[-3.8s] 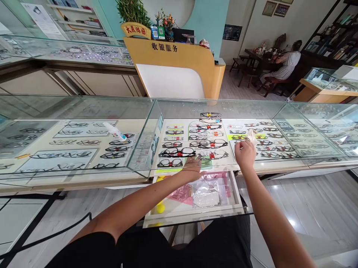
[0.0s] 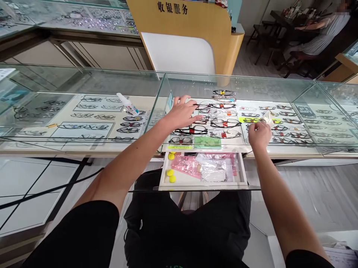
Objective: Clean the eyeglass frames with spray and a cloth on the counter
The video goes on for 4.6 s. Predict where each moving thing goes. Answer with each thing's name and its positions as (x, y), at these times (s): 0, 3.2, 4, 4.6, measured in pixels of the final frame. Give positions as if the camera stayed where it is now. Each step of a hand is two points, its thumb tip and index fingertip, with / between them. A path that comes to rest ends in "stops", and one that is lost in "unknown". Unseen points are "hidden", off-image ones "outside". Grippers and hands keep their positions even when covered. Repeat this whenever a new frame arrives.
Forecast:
dark oval eyeglasses: hidden hidden (201, 99) (194, 101)
dark round eyeglasses with red tag: hidden (211, 150) (201, 81) (196, 91)
left hand: (203, 114)/(200, 111) (210, 149)/(210, 146) (197, 99)/(194, 100) (195, 102)/(194, 102)

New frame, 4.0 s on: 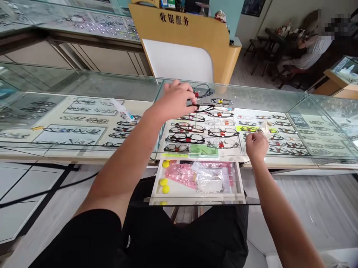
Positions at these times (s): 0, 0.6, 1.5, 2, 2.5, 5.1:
dark oval eyeglasses: (200, 109) (192, 110) stops
dark round eyeglasses with red tag: (200, 92) (195, 100) stops
left hand: (196, 109)/(192, 109) (194, 110)/(192, 110) (194, 108)/(191, 111) (196, 101)/(197, 101) (198, 100)/(195, 102) (219, 169)/(218, 161)

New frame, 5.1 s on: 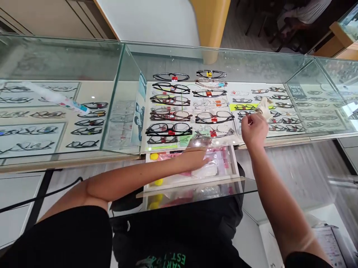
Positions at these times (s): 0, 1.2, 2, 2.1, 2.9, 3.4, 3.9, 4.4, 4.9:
clear pink eyeglasses with red tag: (200, 143) (180, 69) (173, 65) stops
white drawer: (191, 169) (191, 169) (191, 169) (191, 169) (178, 159) (186, 157) (188, 156) hidden hidden
left hand: (212, 160)/(210, 151) (189, 68)/(179, 74) (139, 106)/(149, 107) (113, 123)/(131, 118) (146, 166)/(130, 138) (144, 154)/(138, 133) (143, 149)/(139, 133) (122, 94)/(127, 87) (139, 74)/(141, 78)
right hand: (247, 118)/(246, 124) (246, 119)/(244, 124) (240, 115)/(243, 122) (239, 118)/(244, 125) (241, 145)/(244, 133) (231, 149)/(244, 126) (232, 142)/(244, 126) (232, 142)/(245, 126) (229, 131)/(231, 118)

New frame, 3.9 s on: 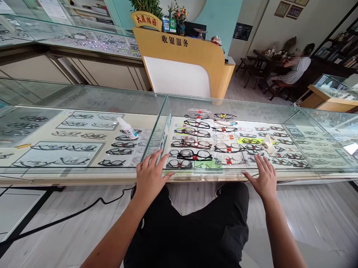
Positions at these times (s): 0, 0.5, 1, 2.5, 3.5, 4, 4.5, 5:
thick black eyeglasses with red tag: (195, 156) (195, 156) (195, 156) (195, 156) (193, 155) (193, 145) (193, 131) (195, 131)
brown eyeglasses with red tag: (196, 144) (196, 144) (196, 144) (196, 144) (196, 144) (194, 136) (195, 125) (196, 124)
thin black eyeglasses: (196, 132) (196, 132) (196, 132) (196, 123) (197, 119) stops
left hand: (170, 170)/(171, 155) (179, 127)/(180, 123) (179, 114)/(179, 116) (180, 118)/(179, 120) stops
right hand: (245, 170)/(255, 156) (245, 169)/(255, 155) (246, 156)/(246, 147) (197, 123)/(197, 124) (196, 156)/(197, 155) (195, 144)/(196, 145) (196, 131)/(195, 133) (227, 133)/(227, 132)

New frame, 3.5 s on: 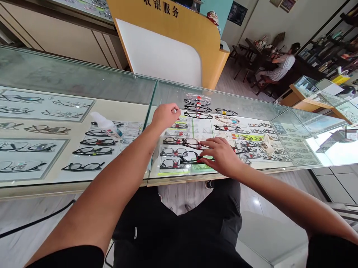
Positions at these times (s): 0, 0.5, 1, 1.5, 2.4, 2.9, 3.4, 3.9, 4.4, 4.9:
clear gray eyeglasses with red tag: (233, 163) (233, 163) (233, 163) (233, 163) (233, 163) (233, 163) (233, 163) (233, 163) (233, 161) (230, 147)
thick black eyeglasses with red tag: (197, 158) (195, 146) (194, 129) (197, 129) stops
brown eyeglasses with red tag: (196, 143) (195, 135) (195, 122) stops
dark slim eyeglasses with red tag: (226, 127) (226, 127) (226, 127) (226, 127) (226, 126) (227, 122) (225, 114) stops
dark rimmed eyeglasses with red tag: (232, 149) (232, 149) (232, 149) (232, 149) (232, 149) (232, 149) (232, 149) (232, 149) (232, 149) (229, 137)
right hand: (200, 159)/(201, 158) (198, 145)/(198, 146) (197, 130)/(197, 131) (232, 133)/(231, 132) (229, 134)/(228, 133) (231, 128)/(229, 130) (228, 119)/(226, 121) (238, 156)/(237, 153) (237, 160)/(236, 160) (233, 146)/(233, 147)

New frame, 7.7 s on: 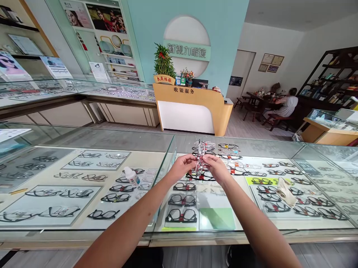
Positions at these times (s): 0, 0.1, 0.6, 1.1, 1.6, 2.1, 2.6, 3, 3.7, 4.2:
clear gray eyeglasses with red tag: (200, 156) (201, 157) (200, 156) (200, 157) (196, 159) (190, 157) (201, 154) (215, 143) (227, 140) (226, 141)
small white spray bottle: (132, 177) (132, 177) (132, 177) (132, 177) (132, 177) (132, 177) (132, 177) (128, 176) (173, 137) (181, 145)
left hand: (201, 163)/(198, 163) (201, 163)/(198, 163) (196, 155)/(191, 157) (193, 153)/(196, 160) (193, 156)/(193, 160) (186, 151)/(184, 156) (171, 146)/(175, 157) (141, 175)/(128, 167) (181, 139)/(178, 138) (188, 144)/(184, 142)
right hand: (203, 157)/(202, 159) (203, 157)/(202, 160) (212, 151)/(212, 153) (205, 158)/(204, 159) (200, 164)/(198, 166) (199, 166)/(196, 167) (201, 164)/(199, 163) (212, 155)/(212, 154) (223, 146)/(222, 145) (222, 146)/(222, 147)

